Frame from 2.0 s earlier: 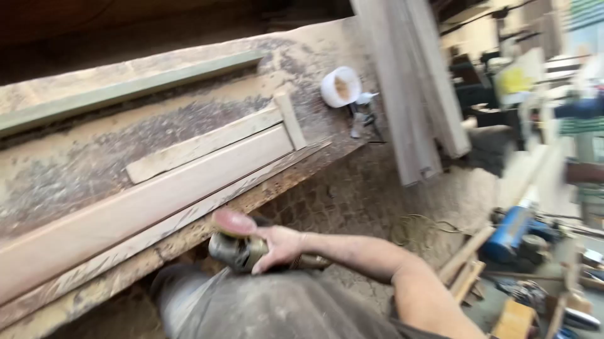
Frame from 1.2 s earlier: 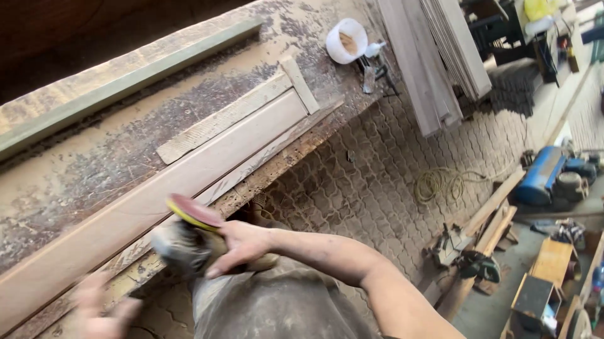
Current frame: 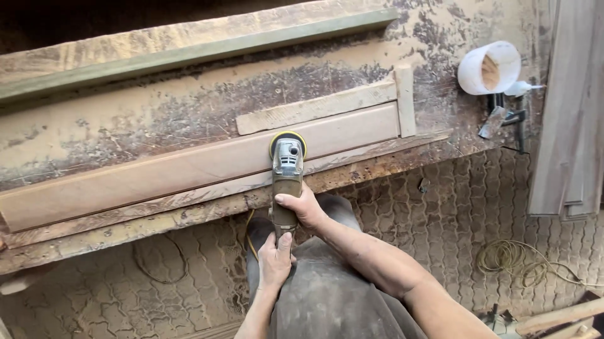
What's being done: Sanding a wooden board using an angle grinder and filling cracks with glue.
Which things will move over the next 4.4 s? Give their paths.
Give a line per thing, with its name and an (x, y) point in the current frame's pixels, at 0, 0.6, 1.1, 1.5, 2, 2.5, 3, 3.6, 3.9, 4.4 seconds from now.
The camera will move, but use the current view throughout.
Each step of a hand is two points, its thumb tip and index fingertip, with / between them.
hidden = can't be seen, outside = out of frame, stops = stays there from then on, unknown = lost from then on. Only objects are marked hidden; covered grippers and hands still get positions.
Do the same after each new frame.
angle grinder with sanding disc: (287, 185) (206, 202) (189, 211) (272, 178) (367, 158) (350, 149) (265, 181) (350, 165) (291, 188) (206, 209)
left hand: (286, 236)/(288, 242) (218, 254)/(231, 263) (205, 251)/(227, 262) (273, 221)/(280, 236) (351, 201)/(346, 211) (342, 190)/(333, 201) (268, 224)/(282, 237) (338, 205)/(329, 213) (285, 236)/(283, 236) (216, 254)/(230, 267)
right hand: (278, 200)/(277, 187) (198, 225)/(201, 200) (190, 230)/(199, 208) (276, 196)/(275, 174) (368, 172)/(361, 156) (342, 159)/(342, 147) (274, 199)/(269, 184) (341, 176)/(341, 165) (286, 207)/(285, 189) (208, 231)/(215, 209)

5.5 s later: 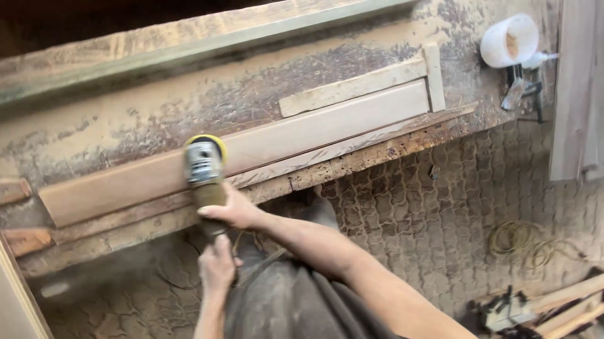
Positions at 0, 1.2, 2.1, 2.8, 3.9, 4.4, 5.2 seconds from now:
angle grinder with sanding disc: (208, 193) (310, 179) (210, 208) (165, 236) (127, 233) (114, 226) (148, 214)
left hand: (222, 237)/(232, 252) (308, 226)/(300, 223) (221, 259)/(226, 259) (190, 284)/(206, 288) (155, 282)/(176, 287) (141, 272)/(167, 283) (172, 257)/(189, 268)
right hand: (205, 213)/(209, 191) (307, 194)/(303, 181) (203, 234)/(206, 222) (143, 269)/(154, 240) (99, 264)/(117, 235) (94, 253)/(115, 229) (130, 243)/(142, 221)

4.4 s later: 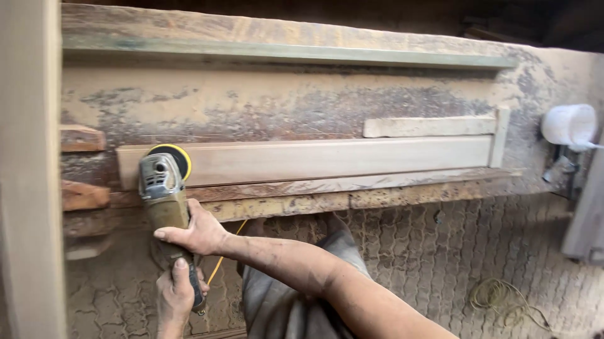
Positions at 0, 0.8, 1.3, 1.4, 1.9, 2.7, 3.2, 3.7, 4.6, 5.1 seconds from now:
angle grinder with sanding disc: (168, 209) (209, 205) (240, 208) (308, 195) (453, 191) (132, 245) (269, 230) (490, 243) hidden hidden
long wooden board: (311, 159) (311, 159) (311, 159) (311, 159) (311, 159) (311, 159) (311, 159) (311, 159) (339, 166) (329, 219)
left hand: (178, 263)/(199, 279) (218, 254)/(228, 268) (236, 257)/(247, 273) (298, 243)/(294, 255) (445, 224)/(413, 226) (163, 289)/(182, 288) (271, 278)/(274, 287) (455, 250)/(429, 239) (386, 158)/(360, 141) (341, 223)/(324, 213)
right hand: (162, 238)/(174, 214) (201, 235)/(204, 212) (257, 239)/(248, 222) (325, 221)/(313, 203) (441, 198)/(435, 189) (132, 283)/(144, 252) (276, 261)/(274, 233) (483, 249)/(478, 242) unknown

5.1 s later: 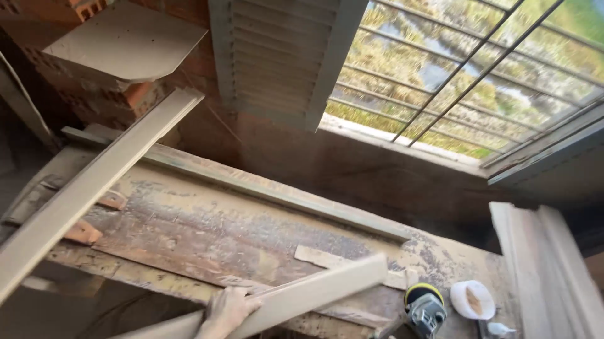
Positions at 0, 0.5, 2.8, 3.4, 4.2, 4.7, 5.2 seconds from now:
angle grinder with sanding disc: hidden (333, 298) outside (413, 310) (411, 328) stops
long wooden board: (250, 311) (141, 249) hidden hidden hidden hidden hidden
long wooden board: (522, 282) (522, 282) (522, 282) (522, 282) (522, 282) outside (513, 319)
left hand: (256, 305)/(247, 299) (120, 282)/(104, 300) (362, 331)/(364, 331) (351, 307)/(346, 310) unknown

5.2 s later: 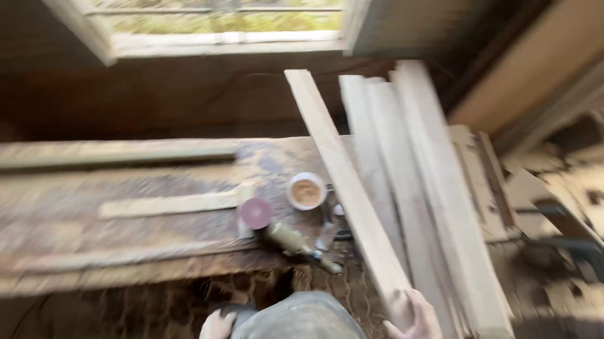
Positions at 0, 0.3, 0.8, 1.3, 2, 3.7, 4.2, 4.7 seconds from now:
long wooden board: (349, 193) (250, 222) (119, 302) (49, 265) (55, 266) (120, 252) stops
small white glue bottle: (338, 210) (338, 210) (338, 210) (338, 210) (338, 210) (338, 210) (338, 210) (341, 225)
left hand: (233, 316)/(226, 316) (212, 337)/(202, 338) outside outside outside unknown
right hand: (384, 323)/(407, 291) (351, 294)/(344, 278) (179, 327)/(154, 292) (159, 270)/(146, 240) (168, 275)/(161, 242) (137, 279)/(162, 254) (310, 250)/(313, 255) (337, 228)/(349, 226)

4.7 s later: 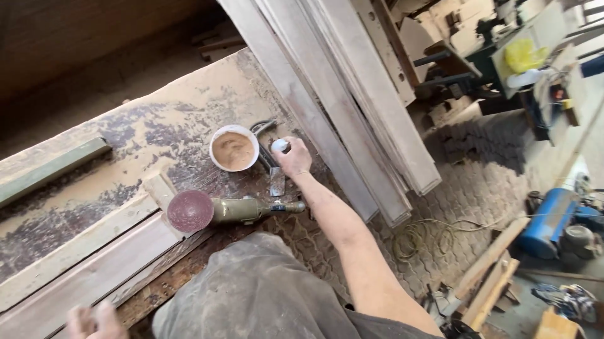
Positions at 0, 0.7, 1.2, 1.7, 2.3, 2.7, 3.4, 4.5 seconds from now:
small white glue bottle: (279, 147) (161, 292) outside outside outside outside (91, 315) (101, 307)
left hand: (109, 305)/(102, 309) (176, 298)/(157, 283) outside outside outside outside (101, 311)/(106, 324) (109, 307)/(116, 319)
right hand: (274, 151)/(285, 142) (184, 279)/(178, 262) (215, 161)/(220, 156) (105, 285)/(126, 288) (108, 329)/(84, 290) (124, 323)/(83, 293) (175, 296)/(150, 262) (176, 295)/(149, 261)

